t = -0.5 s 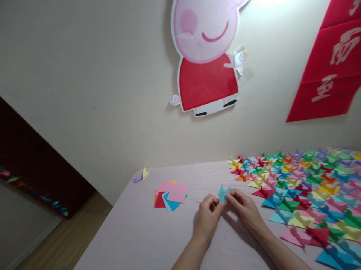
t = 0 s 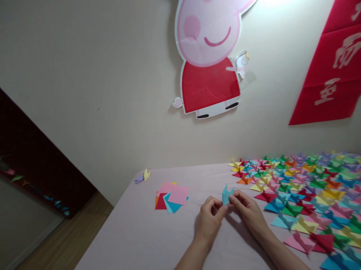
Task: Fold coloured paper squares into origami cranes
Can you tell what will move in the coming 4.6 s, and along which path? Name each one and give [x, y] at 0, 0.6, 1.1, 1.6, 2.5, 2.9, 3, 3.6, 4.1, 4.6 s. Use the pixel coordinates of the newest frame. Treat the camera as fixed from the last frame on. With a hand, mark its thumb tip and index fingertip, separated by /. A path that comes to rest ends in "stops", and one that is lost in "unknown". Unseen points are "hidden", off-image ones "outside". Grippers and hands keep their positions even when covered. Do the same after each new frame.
light blue origami crane: [227, 196] [228, 195] [227, 195] [226, 197] [222, 207] [220, 205] [220, 206] [223, 205] [229, 207] [225, 200]
right hand: [229, 196]/[233, 203] [231, 195]/[236, 202] [230, 195]/[234, 202] [228, 197]/[231, 203] [225, 200]/[227, 206] [224, 201]/[227, 208] [224, 201]/[229, 209] [224, 202]/[227, 208] [229, 197]/[229, 205] [227, 199]/[228, 204]

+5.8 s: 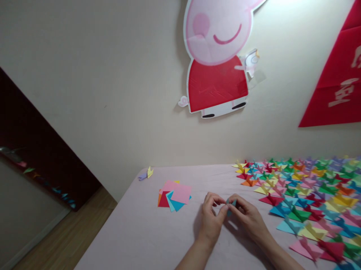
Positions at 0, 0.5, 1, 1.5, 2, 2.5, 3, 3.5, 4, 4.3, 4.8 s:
light blue origami crane: [231, 204] [230, 206] [232, 206] [230, 206] [230, 206] [231, 205] [232, 205] [233, 202] [237, 211] [233, 209] [232, 211]

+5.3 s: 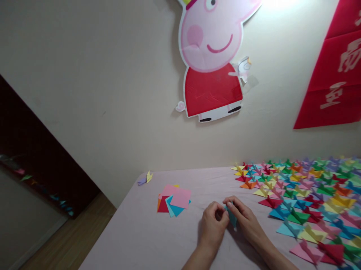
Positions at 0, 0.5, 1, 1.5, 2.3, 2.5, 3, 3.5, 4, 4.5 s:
light blue origami crane: [232, 216] [232, 216] [235, 217] [234, 217] [231, 215] [229, 213] [231, 217] [225, 209] stops
left hand: [226, 213]/[226, 217] [224, 210]/[224, 213] [227, 212]/[227, 214] [227, 215]/[228, 218] [226, 213]/[225, 217] [225, 211]/[223, 215] [229, 214]/[224, 220] [222, 205]/[219, 214] [218, 205]/[215, 214] [219, 207]/[217, 215]
right hand: [227, 203]/[225, 206] [226, 205]/[229, 212] [228, 204]/[231, 210] [227, 205]/[231, 210] [228, 204]/[228, 207] [230, 201]/[229, 203] [232, 201]/[236, 211] [226, 204]/[230, 214] [228, 212]/[225, 213] [225, 206]/[226, 211]

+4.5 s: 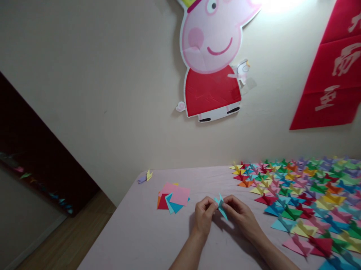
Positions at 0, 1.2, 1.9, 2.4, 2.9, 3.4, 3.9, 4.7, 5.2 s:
light blue origami crane: [220, 205] [221, 203] [220, 198] [221, 199] [221, 201] [224, 203] [223, 204] [225, 210] [226, 204]
left hand: [217, 204]/[215, 212] [219, 202]/[218, 209] [221, 202]/[217, 203] [221, 204]/[216, 205] [223, 204]/[212, 201] [224, 209]/[222, 213] [224, 208]/[220, 212] [227, 211]/[220, 216] [226, 210]/[222, 213]
right hand: [222, 203]/[223, 208] [228, 198]/[228, 197] [224, 202]/[225, 205] [223, 202]/[227, 204] [222, 203]/[222, 202] [223, 203]/[226, 208] [223, 204]/[225, 207] [226, 201]/[228, 208] [224, 201]/[229, 208]

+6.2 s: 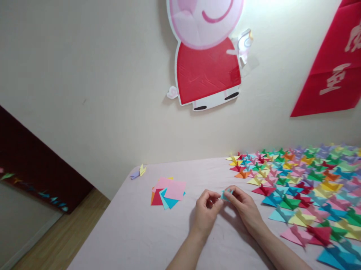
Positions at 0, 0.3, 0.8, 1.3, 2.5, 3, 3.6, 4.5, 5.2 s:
light blue origami crane: [225, 196] [222, 199] [219, 198] [218, 198] [220, 199] [219, 199] [220, 194] [221, 198] [218, 194]
left hand: [221, 201]/[220, 201] [218, 196]/[217, 201] [218, 198]/[216, 198] [217, 198]/[216, 199] [217, 197]/[217, 200] [217, 195]/[216, 200] [216, 198]/[218, 196] [220, 203]/[218, 208] [218, 200]/[218, 204]
right hand: [224, 192]/[228, 198] [221, 199]/[223, 201] [226, 197]/[220, 200] [222, 197]/[222, 199] [223, 197]/[223, 194] [222, 195]/[223, 202] [224, 193]/[225, 189] [225, 192]/[226, 200] [223, 196]/[222, 192]

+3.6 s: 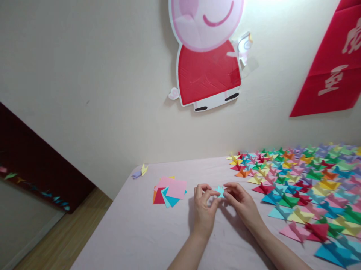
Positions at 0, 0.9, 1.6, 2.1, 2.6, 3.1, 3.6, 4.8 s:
light blue origami crane: [221, 192] [222, 196] [219, 192] [219, 192] [216, 193] [215, 192] [212, 192] [215, 194]
left hand: [217, 197]/[218, 194] [221, 201]/[219, 206] [219, 198]/[219, 202] [216, 194]/[220, 194] [214, 195]/[215, 193] [213, 192]/[213, 193] [211, 190]/[210, 192] [215, 192]/[213, 194]
right hand: [225, 191]/[225, 187] [225, 191]/[227, 199] [223, 195]/[223, 191] [223, 197]/[220, 197] [219, 198]/[219, 202] [218, 199]/[217, 197] [215, 205]/[214, 206] [217, 201]/[217, 204]

